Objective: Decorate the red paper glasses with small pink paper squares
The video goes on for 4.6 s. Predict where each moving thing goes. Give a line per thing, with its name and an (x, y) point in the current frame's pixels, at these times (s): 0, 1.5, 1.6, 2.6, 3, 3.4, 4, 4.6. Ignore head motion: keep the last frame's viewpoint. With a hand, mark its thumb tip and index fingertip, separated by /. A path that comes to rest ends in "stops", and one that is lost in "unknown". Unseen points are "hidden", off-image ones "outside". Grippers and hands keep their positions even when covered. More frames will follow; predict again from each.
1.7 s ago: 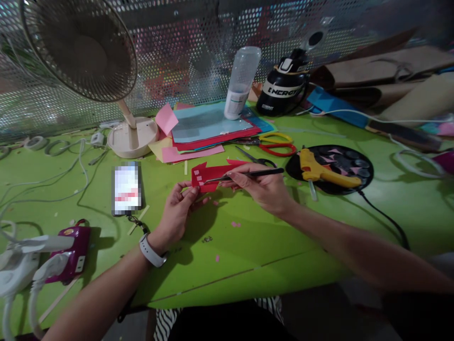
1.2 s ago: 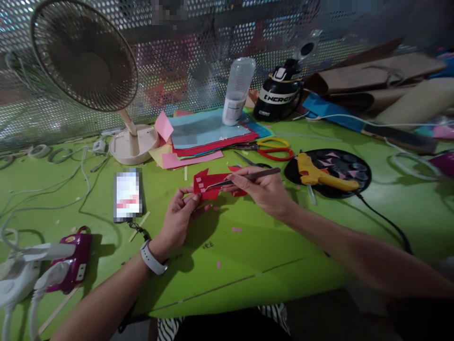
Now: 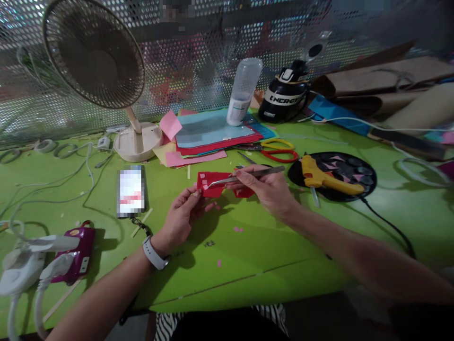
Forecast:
red paper glasses: (223, 183) (227, 185) (227, 185) (224, 182) (223, 181) (224, 180) (228, 189) (226, 196)
right hand: (236, 176)/(233, 176) (237, 175)/(236, 177) (238, 174)/(237, 177) (235, 173)/(236, 175) (235, 173)/(236, 175) (250, 167)/(245, 170) (230, 185)/(228, 182) (228, 190)/(226, 188)

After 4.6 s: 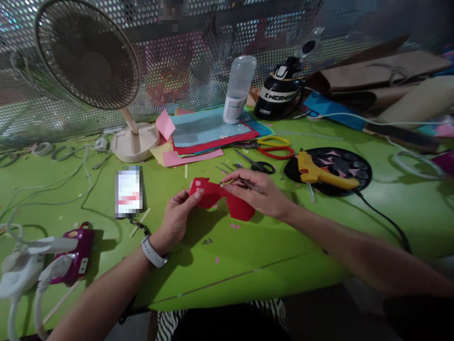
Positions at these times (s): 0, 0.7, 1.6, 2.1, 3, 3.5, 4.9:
red paper glasses: (222, 194) (228, 200) (211, 208) (179, 172) (179, 172) (185, 177) (197, 186)
metal tweezers: (243, 182) (244, 185) (254, 178) (251, 179) (240, 181) (242, 180) (253, 197)
left hand: (201, 193)/(202, 191) (203, 192)/(203, 200) (202, 205)/(202, 204) (171, 178)/(170, 172) (171, 175)/(172, 172) (178, 181)/(177, 176) (188, 187)/(188, 179)
right hand: (223, 188)/(222, 186) (226, 193)/(223, 191) (238, 181)/(221, 175) (237, 170)/(239, 189) (221, 187)/(218, 187) (224, 187)/(224, 187) unknown

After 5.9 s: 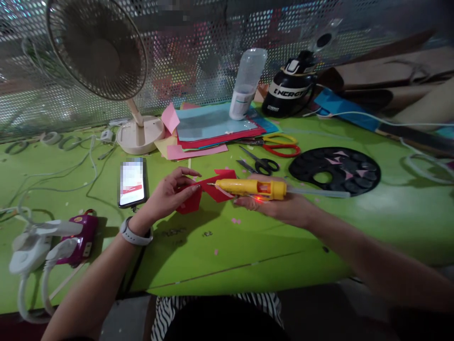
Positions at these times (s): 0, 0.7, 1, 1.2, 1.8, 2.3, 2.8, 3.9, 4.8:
red paper glasses: (204, 188) (204, 188) (204, 188) (204, 188) (204, 187) (204, 186) (200, 177) (186, 166) (192, 171)
metal tweezers: (255, 192) (255, 192) (255, 192) (255, 192) (255, 192) (255, 192) (255, 192) (273, 166) (253, 177)
yellow hot glue gun: (255, 189) (252, 190) (252, 190) (251, 191) (250, 192) (260, 187) (326, 157) (327, 172) (327, 172)
left hand: (199, 188)/(198, 177) (199, 189)/(200, 178) (199, 190)/(200, 179) (199, 190)/(201, 179) (201, 189)/(201, 179) (199, 187)/(198, 177) (193, 178)/(190, 168) (181, 168)/(177, 160) (185, 172)/(181, 165)
right hand: (234, 203)/(231, 193) (233, 205)/(234, 198) (231, 204)/(237, 201) (230, 205)/(237, 200) (230, 205)/(239, 201) (239, 200)/(250, 196) (309, 166)/(320, 162) (278, 166)/(272, 165) (238, 178)/(234, 182)

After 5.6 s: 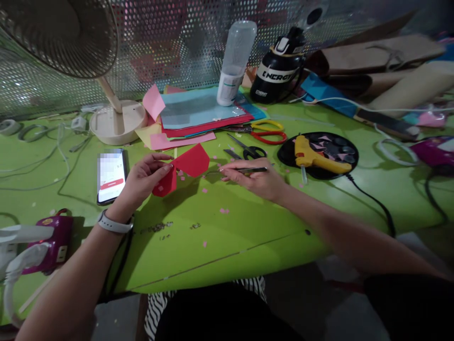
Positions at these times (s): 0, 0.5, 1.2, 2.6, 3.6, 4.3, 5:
red paper glasses: (179, 166) (181, 167) (179, 165) (188, 174) (198, 181) (200, 184) (200, 185)
metal tweezers: (240, 170) (237, 178) (233, 172) (252, 180) stops
left hand: (175, 166)/(172, 160) (175, 168)/(172, 160) (171, 166)/(168, 158) (182, 174)/(181, 167) (190, 180)/(190, 173) (194, 183)/(195, 176) (194, 184)/(196, 176)
right hand: (224, 177)/(217, 176) (223, 181)/(217, 182) (219, 177)/(212, 174) (233, 183)/(221, 179) (235, 178)/(227, 174) (236, 179)/(231, 173) (236, 181)/(231, 176)

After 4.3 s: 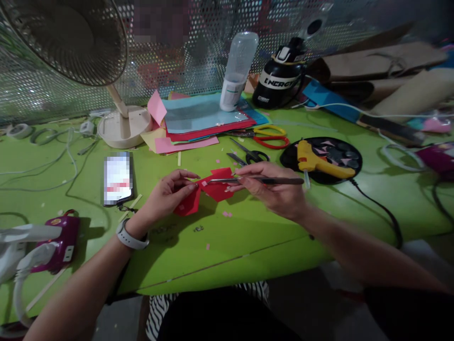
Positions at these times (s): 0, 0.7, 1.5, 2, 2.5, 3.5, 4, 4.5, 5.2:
red paper glasses: (204, 187) (203, 188) (208, 190) (212, 200) (211, 203) (211, 216) (211, 211) stops
metal tweezers: (257, 181) (258, 182) (268, 166) (236, 183) (234, 191) (231, 196) (232, 190) stops
small pink paper square: (204, 184) (203, 184) (206, 186) (208, 197) hidden hidden hidden hidden hidden
left hand: (198, 186)/(199, 179) (198, 187)/(199, 179) (199, 190)/(200, 182) (206, 204)/(208, 189) (207, 202)/(210, 190) (212, 215)/(212, 197) (211, 207)/(211, 193) (211, 210)/(212, 191) (212, 206)/(211, 196)
right hand: (239, 182)/(235, 176) (239, 184)/(234, 179) (249, 175)/(239, 172) (226, 196)/(219, 194) (225, 201)/(215, 201) (221, 207)/(213, 205) (223, 200)/(214, 195) stops

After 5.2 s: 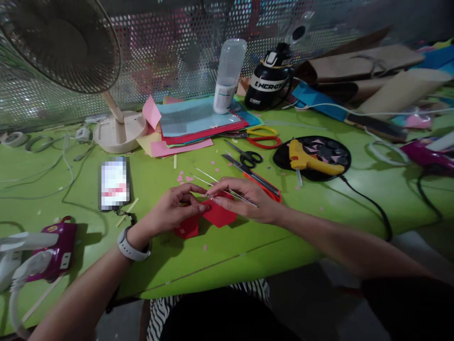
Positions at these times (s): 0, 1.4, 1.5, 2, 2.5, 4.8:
red paper glasses: (205, 213) (159, 157) (159, 157) (143, 161) (152, 167) (170, 175)
metal tweezers: (226, 189) (227, 180) (225, 183) (225, 183) (225, 183) hidden
yellow hot glue gun: (308, 161) (308, 161) (308, 161) (300, 155) (325, 143) hidden
small pink paper square: hidden hidden hidden (145, 152) (156, 157) (175, 165)
left hand: (208, 207)/(207, 198) (169, 168)/(161, 166) (163, 165)/(157, 166) (163, 164)/(152, 163) (169, 172)/(164, 168) (185, 181)/(184, 173)
right hand: (217, 202)/(207, 197) (235, 176)/(215, 177) (253, 166)/(231, 160) (304, 167)/(304, 158) (309, 152)/(314, 147) unknown

